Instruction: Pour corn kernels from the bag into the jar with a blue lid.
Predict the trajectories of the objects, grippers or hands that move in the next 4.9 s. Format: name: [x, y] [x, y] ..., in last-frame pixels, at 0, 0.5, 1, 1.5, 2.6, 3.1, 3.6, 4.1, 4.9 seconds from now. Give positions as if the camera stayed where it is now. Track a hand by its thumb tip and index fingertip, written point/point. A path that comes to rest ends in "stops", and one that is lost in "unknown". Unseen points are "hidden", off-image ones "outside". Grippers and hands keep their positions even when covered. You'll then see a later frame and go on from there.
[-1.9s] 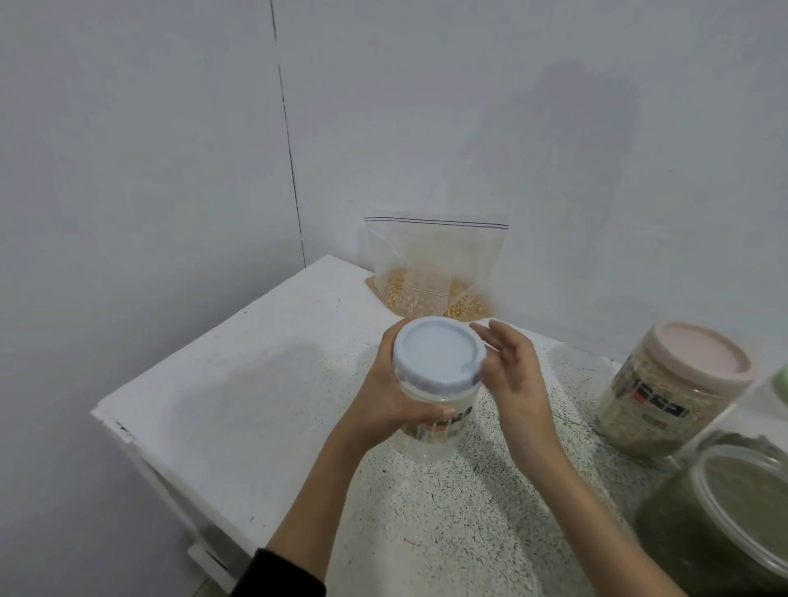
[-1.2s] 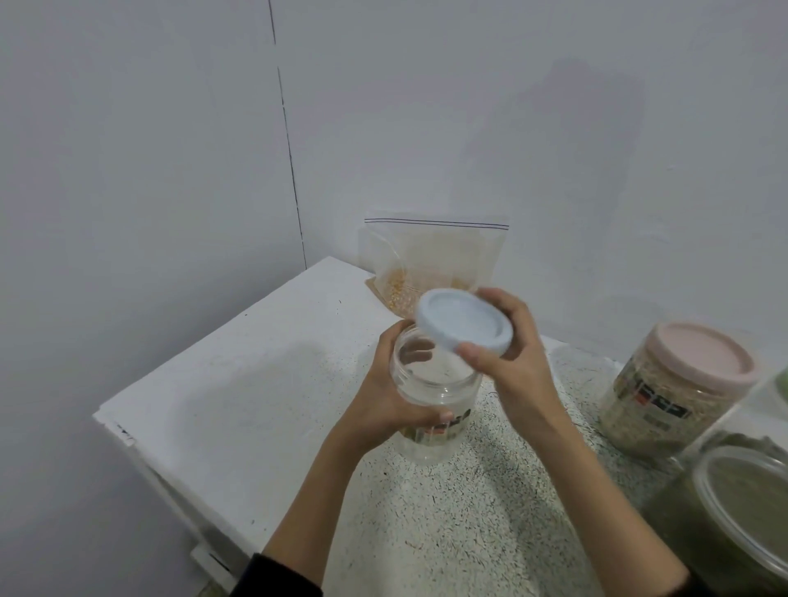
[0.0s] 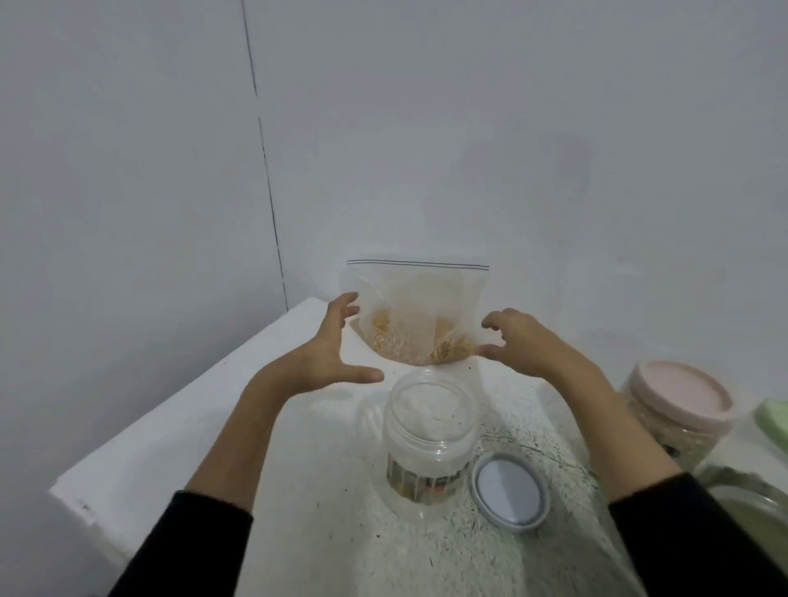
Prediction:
zip bag of corn kernels: [416, 313] [417, 301] [410, 296] [337, 338] [343, 346] [339, 350] [342, 351] [349, 349] [345, 337]
left hand: [393, 374]/[361, 294] [401, 264]/[414, 237] [382, 253]/[374, 263] [341, 271]/[336, 285] [339, 266]/[339, 281] [366, 296]/[366, 275] [317, 316]/[315, 314] [273, 294]/[251, 307] [295, 257]/[298, 272]
right hand: [473, 346]/[480, 322] [460, 266]/[471, 246] [450, 243]/[450, 250] [386, 263]/[379, 256] [352, 299]/[366, 294] [356, 295]/[368, 293] [409, 305]/[427, 294] [429, 294]/[442, 288] [316, 282]/[327, 282]

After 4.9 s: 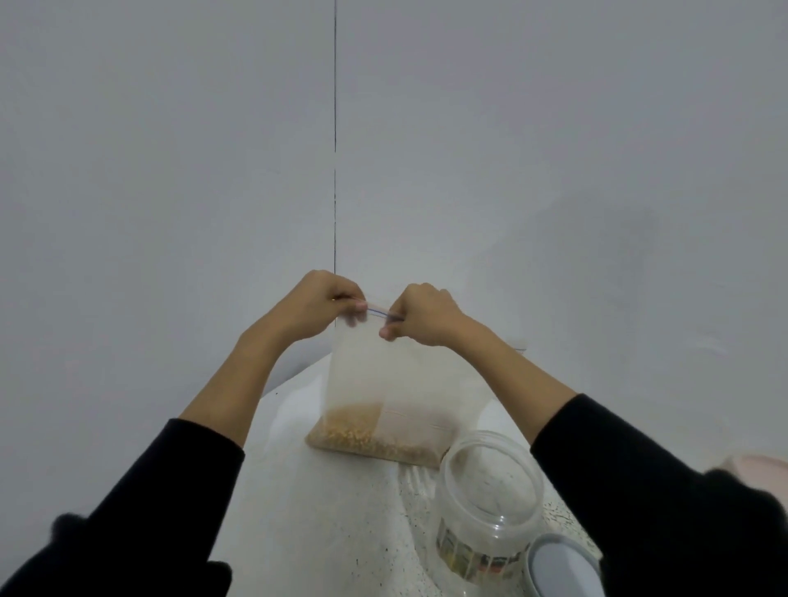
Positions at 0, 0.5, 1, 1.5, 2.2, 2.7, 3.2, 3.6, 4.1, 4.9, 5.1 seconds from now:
zip bag of corn kernels: [404, 388] [408, 329] [367, 310] [362, 304] [373, 309] [377, 313] [377, 313] [390, 311] [399, 315] [407, 314] [408, 314]
left hand: [362, 303]/[363, 318] [309, 323]/[252, 310] [286, 354]/[324, 326] [278, 318]/[315, 300] [276, 283]/[286, 294] [280, 277]/[282, 275] [286, 258]/[289, 262] [292, 236]/[296, 242] [310, 240]/[311, 244] [323, 230]/[312, 230] [323, 226]/[310, 225]
right hand: [379, 328]/[388, 329] [392, 242]/[406, 254] [357, 191]/[373, 208] [374, 179]/[382, 205] [436, 209]/[437, 220] [438, 216]/[440, 225] [476, 228]/[472, 235] [500, 226]/[497, 226] [510, 243]/[507, 244] [530, 264]/[525, 263] [531, 262]/[525, 263]

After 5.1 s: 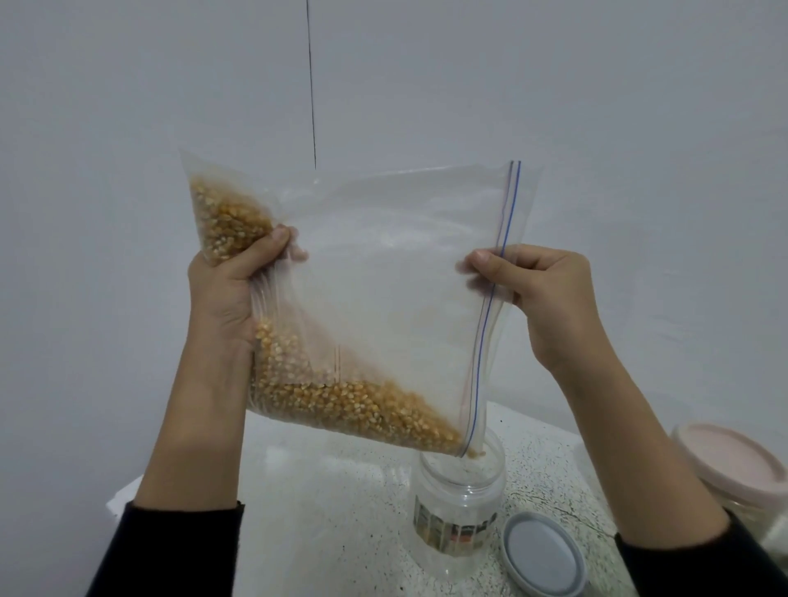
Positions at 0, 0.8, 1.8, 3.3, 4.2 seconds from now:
left hand: [291, 233]/[280, 232] [295, 232]/[284, 229] [287, 238]/[276, 236] [286, 221]/[262, 190] [289, 215]/[266, 178]

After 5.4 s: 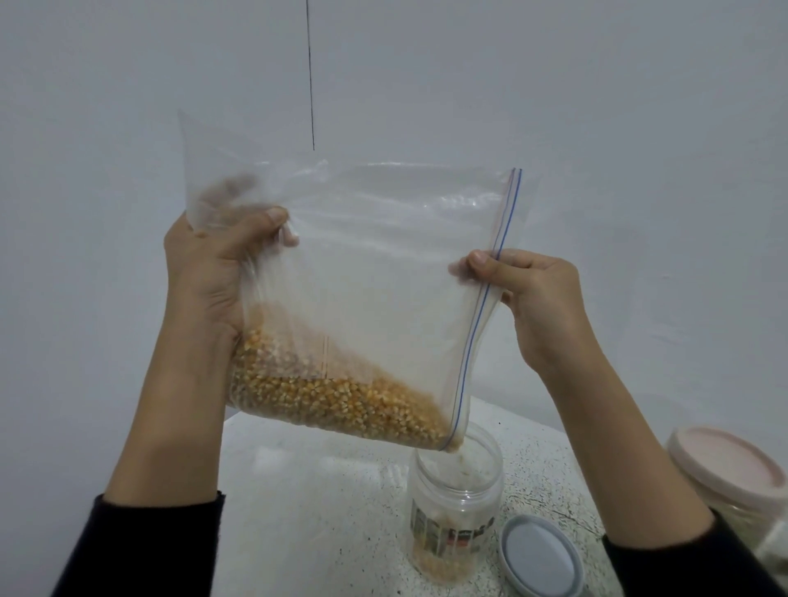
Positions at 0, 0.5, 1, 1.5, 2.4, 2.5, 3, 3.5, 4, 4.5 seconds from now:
left hand: [286, 215]/[260, 178] [282, 209]/[256, 174] [282, 209]/[256, 171] [278, 206]/[253, 168] [286, 205]/[259, 165] [285, 205]/[260, 165] [286, 203]/[263, 165] [287, 204]/[264, 167] [289, 204]/[268, 164] [294, 207]/[272, 167]

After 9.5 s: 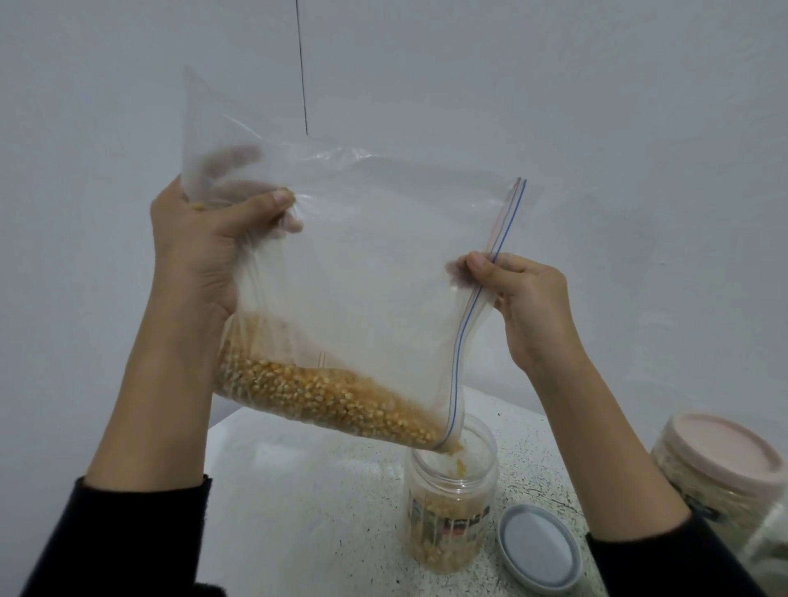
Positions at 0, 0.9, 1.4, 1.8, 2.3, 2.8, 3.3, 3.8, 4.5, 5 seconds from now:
zip bag of corn kernels: [356, 284] [359, 288] [363, 293] [366, 296] [372, 302] [371, 304] [374, 307] [367, 291] stops
left hand: [292, 199]/[263, 159] [296, 198]/[268, 157] [303, 203]/[275, 162] [309, 204]/[282, 163] [319, 213]/[293, 171] [321, 216]/[296, 177] [326, 221]/[302, 183] [307, 205]/[282, 168] [308, 203]/[280, 163] [309, 210]/[283, 171]
right hand: [467, 259]/[462, 261] [469, 264]/[465, 265] [474, 271]/[468, 271] [476, 275]/[467, 274] [479, 282]/[470, 281] [477, 284]/[469, 285] [477, 288]/[468, 288] [478, 271]/[471, 272] [477, 271]/[470, 271] [475, 276]/[468, 278]

